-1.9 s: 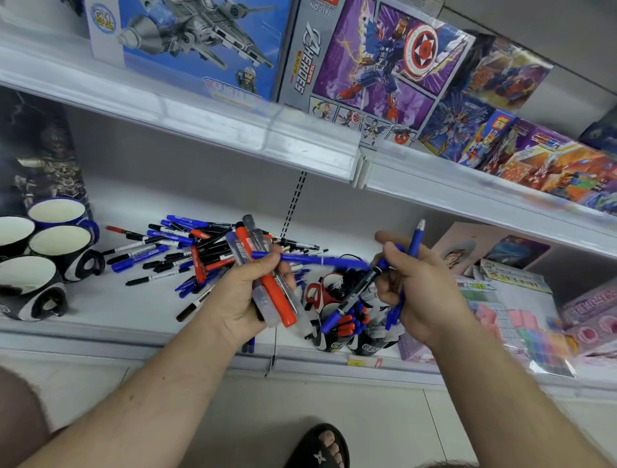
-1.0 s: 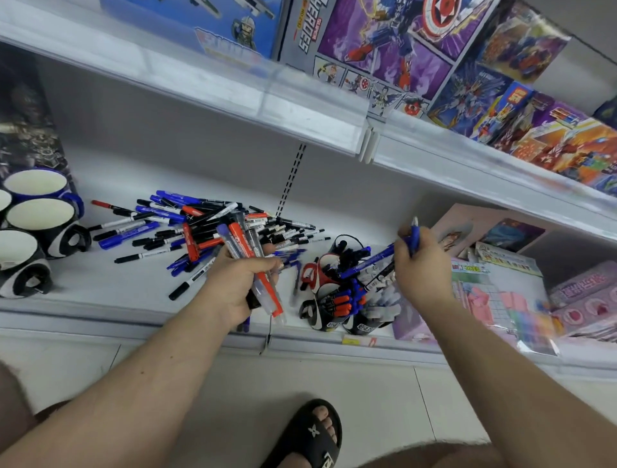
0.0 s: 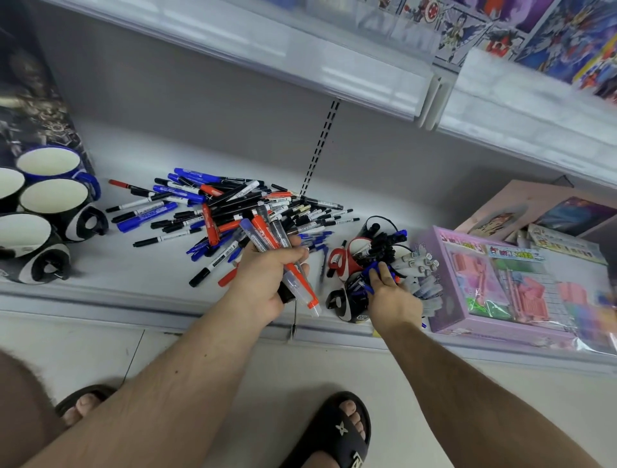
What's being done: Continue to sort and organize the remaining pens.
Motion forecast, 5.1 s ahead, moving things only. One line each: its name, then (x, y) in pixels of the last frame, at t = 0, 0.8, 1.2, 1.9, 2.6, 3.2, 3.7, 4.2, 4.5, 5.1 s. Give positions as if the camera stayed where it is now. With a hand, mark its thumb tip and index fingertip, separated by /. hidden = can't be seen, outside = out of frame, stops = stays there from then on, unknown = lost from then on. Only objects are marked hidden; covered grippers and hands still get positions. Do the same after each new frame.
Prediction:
blue ballpoint pen: (385, 260) (384, 230) (388, 231) (368, 349) (416, 269) (509, 275) (450, 285) (409, 287) (423, 234) (390, 211)
red marker: (284, 261) (308, 286) (292, 307) (281, 274) (270, 260) (338, 265) (333, 267) (323, 271) (335, 278) (346, 308)
clear pen with blue end: (275, 262) (289, 289) (270, 304) (259, 276) (276, 276) (338, 288) (336, 291) (311, 287) (311, 285) (310, 305)
gray translucent pens: (291, 256) (324, 278) (321, 313) (279, 235) (332, 239) (462, 287) (428, 291) (407, 297) hidden hidden
thick black marker: (284, 291) hidden hidden hidden (273, 292) (327, 276) (323, 277) (310, 274) (322, 255) (347, 272)
left hand: (304, 254)/(301, 240) (333, 308)/(342, 273) (321, 325)/(352, 294) (298, 250)/(303, 224) (278, 239)/(297, 239) (354, 260)/(362, 261) (346, 260)/(354, 261) (334, 266)/(340, 260) (344, 272)/(358, 254) (360, 278)/(378, 291)
right hand: (378, 293)/(372, 265) (318, 244)/(335, 229) (337, 236)/(333, 229) (328, 273)/(318, 305) (384, 255)/(376, 275) (499, 274)/(505, 274) (457, 283)/(449, 276) (417, 291)/(409, 288) (408, 237)/(417, 252) (351, 212)/(365, 233)

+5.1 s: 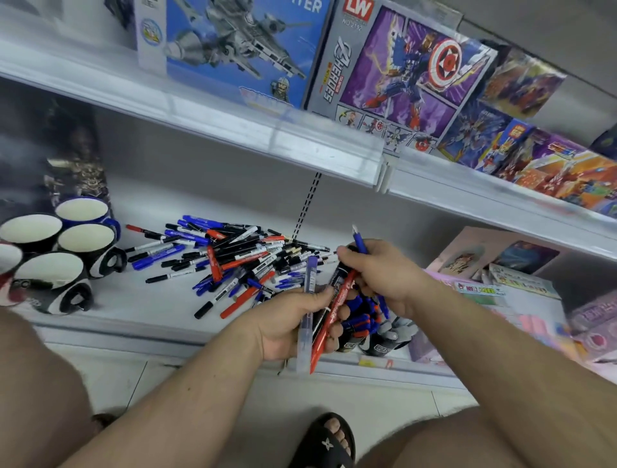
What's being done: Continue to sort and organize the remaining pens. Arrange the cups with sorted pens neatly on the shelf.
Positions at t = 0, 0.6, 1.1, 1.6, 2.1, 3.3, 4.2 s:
blue ballpoint pen: (362, 246) (352, 245) (357, 296) (394, 238) (366, 256) (459, 282) (397, 313)
red marker: (333, 317) (321, 271) (272, 270) (292, 263) (284, 267) (327, 307) (339, 302)
clear pen with blue end: (307, 314) (309, 301) (287, 292) (286, 272) (277, 278) (421, 283) (387, 315)
thick black marker: (333, 290) (333, 313) (296, 268) (377, 243) (361, 267) hidden hidden
left hand: (341, 292)/(355, 303) (344, 283)/(334, 285) (292, 255)/(296, 261) (294, 251)/(300, 245) (283, 256)/(291, 251) (331, 301)/(338, 300) (331, 307)/(332, 305)
right hand: (335, 247)/(345, 262) (326, 248)/(321, 256) (322, 276)/(327, 286) (394, 238)/(391, 239) (372, 264)/(370, 267) (447, 278)/(442, 272) (397, 315)/(396, 319)

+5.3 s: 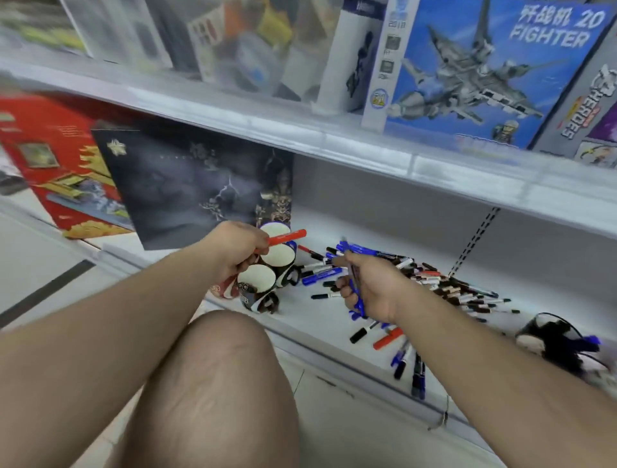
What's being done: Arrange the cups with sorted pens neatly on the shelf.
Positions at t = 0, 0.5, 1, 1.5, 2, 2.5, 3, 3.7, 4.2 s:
blue ballpoint pen: (354, 282) (302, 279) (299, 274) (272, 272) (235, 265) (206, 259) (220, 254) hidden hidden
red marker: (282, 238) (238, 266) (256, 281) stops
left hand: (263, 249)/(268, 247) (227, 269)/(235, 267) (249, 272)/(252, 274) (279, 281)/(275, 261) (250, 272)/(258, 267) (199, 250)/(195, 248) (225, 249)/(215, 232) (357, 320)/(359, 307) (381, 313)/(379, 292)
right hand: (344, 258)/(329, 266) (300, 279)/(297, 273) (303, 273)/(301, 273) (274, 281)/(264, 274) (253, 261)/(245, 261) (311, 268)/(298, 284) (343, 285)/(331, 301) (400, 341)/(392, 347) (443, 363)/(449, 362)

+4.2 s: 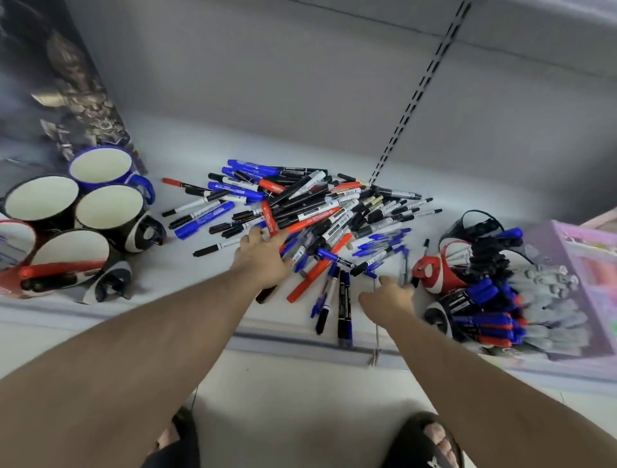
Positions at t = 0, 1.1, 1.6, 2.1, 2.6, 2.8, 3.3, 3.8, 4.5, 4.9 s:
bunch of assorted markers: (289, 259) (287, 259) (272, 258) (233, 260) (263, 299) (300, 329) (343, 406) (379, 444) (399, 425) (384, 416)
bunch of black and blue pens: (337, 304) (319, 301) (316, 294) (359, 306) (408, 322) hidden hidden hidden hidden hidden
thick red marker: (318, 269) (321, 270) (314, 287) (346, 290) (385, 251) (468, 247) (560, 320) (460, 338) (486, 367) (455, 356)
thick red marker: (271, 224) (252, 259) (240, 257) (226, 254) (229, 332) (253, 392) outside outside outside outside
left hand: (292, 256)/(287, 227) (300, 279)/(269, 241) (261, 268)/(253, 261) (216, 275)/(225, 261) (270, 331)/(278, 297) (308, 389)/(321, 334) (397, 418)/(404, 381) (477, 385)/(450, 361) (504, 396)/(487, 352) (462, 379)/(462, 341)
right hand: (370, 298)/(377, 291) (300, 269)/(366, 278) (306, 292)/(333, 273) (342, 300)/(343, 293) (348, 261)/(346, 246) (388, 213)/(400, 231) (415, 271)/(430, 279) (385, 262)/(355, 285) (431, 239)/(336, 285) (389, 278)/(328, 254)

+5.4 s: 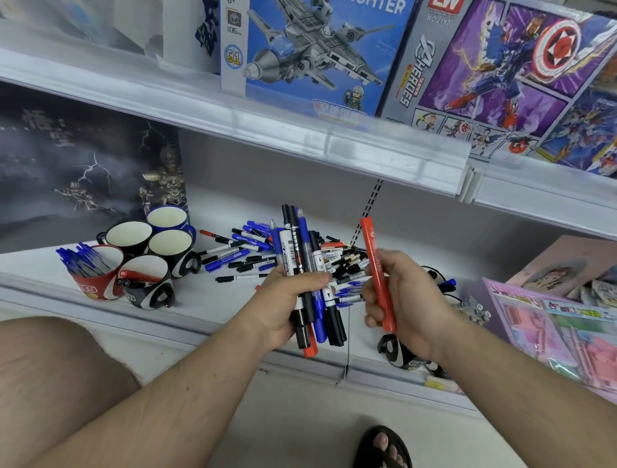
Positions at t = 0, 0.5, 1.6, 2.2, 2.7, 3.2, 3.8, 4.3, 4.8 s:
bunch of assorted markers: (306, 278) (287, 264) (313, 262) (363, 269) (361, 272) (365, 286) (371, 301) (359, 284) (363, 284)
thick red marker: (378, 275) (362, 301) (399, 315) (528, 263) (455, 254) (439, 264) (414, 288) (460, 268) (442, 271)
thick red marker: (309, 338) (317, 310) (356, 309) (473, 282) (448, 274) (440, 277) stops
white marker with black caps: (326, 290) (301, 256) (332, 258) (377, 266) (374, 271) (377, 290) (394, 303) (420, 245) (404, 254)
left hand: (339, 288)/(333, 271) (298, 245)/(304, 244) (325, 244)/(335, 245) (375, 256)/(375, 259) (372, 260)/(373, 263) (379, 281)/(381, 283) (399, 292)/(404, 295) (381, 277)/(382, 271) (387, 291)/(391, 260)
right hand: (372, 253)/(367, 278) (342, 286)/(330, 301) (383, 297)/(368, 312) (498, 273)/(499, 282) (461, 264)/(466, 260) (452, 277)/(448, 281) (396, 321)/(403, 313) (432, 275)/(422, 283) (416, 289)/(414, 294)

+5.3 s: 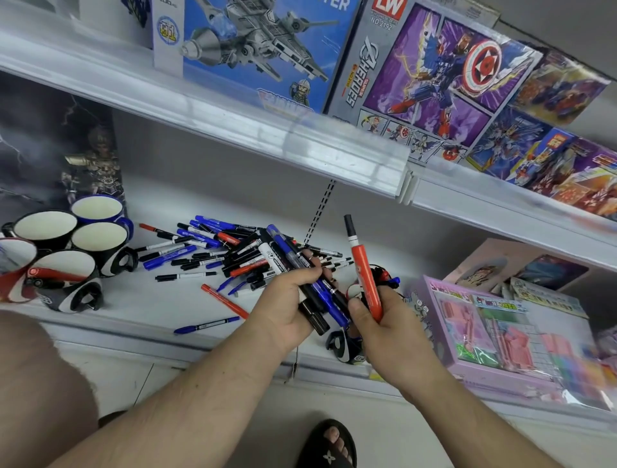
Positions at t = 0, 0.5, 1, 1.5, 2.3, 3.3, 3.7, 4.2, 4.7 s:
bunch of assorted markers: (299, 280) (311, 292) (314, 292) (307, 295) (312, 291) (308, 296) (267, 282) (303, 290) (317, 290)
thick red marker: (367, 285) (388, 270) (388, 275) (338, 294) (363, 283) (334, 301) (298, 289) (332, 308) (353, 306)
white marker with black caps: (355, 246) (376, 242) (377, 248) (327, 257) (354, 256) (356, 268) (357, 273) (327, 281) (340, 281)
thin black markers: hidden (334, 266) (341, 279) (314, 257) (345, 270) (323, 271) (343, 292) (347, 298) (368, 286)
left hand: (327, 273)/(325, 257) (338, 282)/(340, 272) (342, 280)/(337, 281) (334, 274)/(329, 290) (344, 279)/(330, 279) (336, 284)/(329, 287) (288, 261)/(290, 266) (326, 282)/(325, 280) (339, 278)/(335, 281)
right hand: (350, 298)/(355, 306) (365, 286)/(365, 293) (363, 292)/(357, 291) (328, 311)/(340, 326) (358, 309)/(359, 323) (357, 310)/(354, 304) (370, 315)/(368, 323) (360, 319)/(348, 327) (392, 291)/(385, 287)

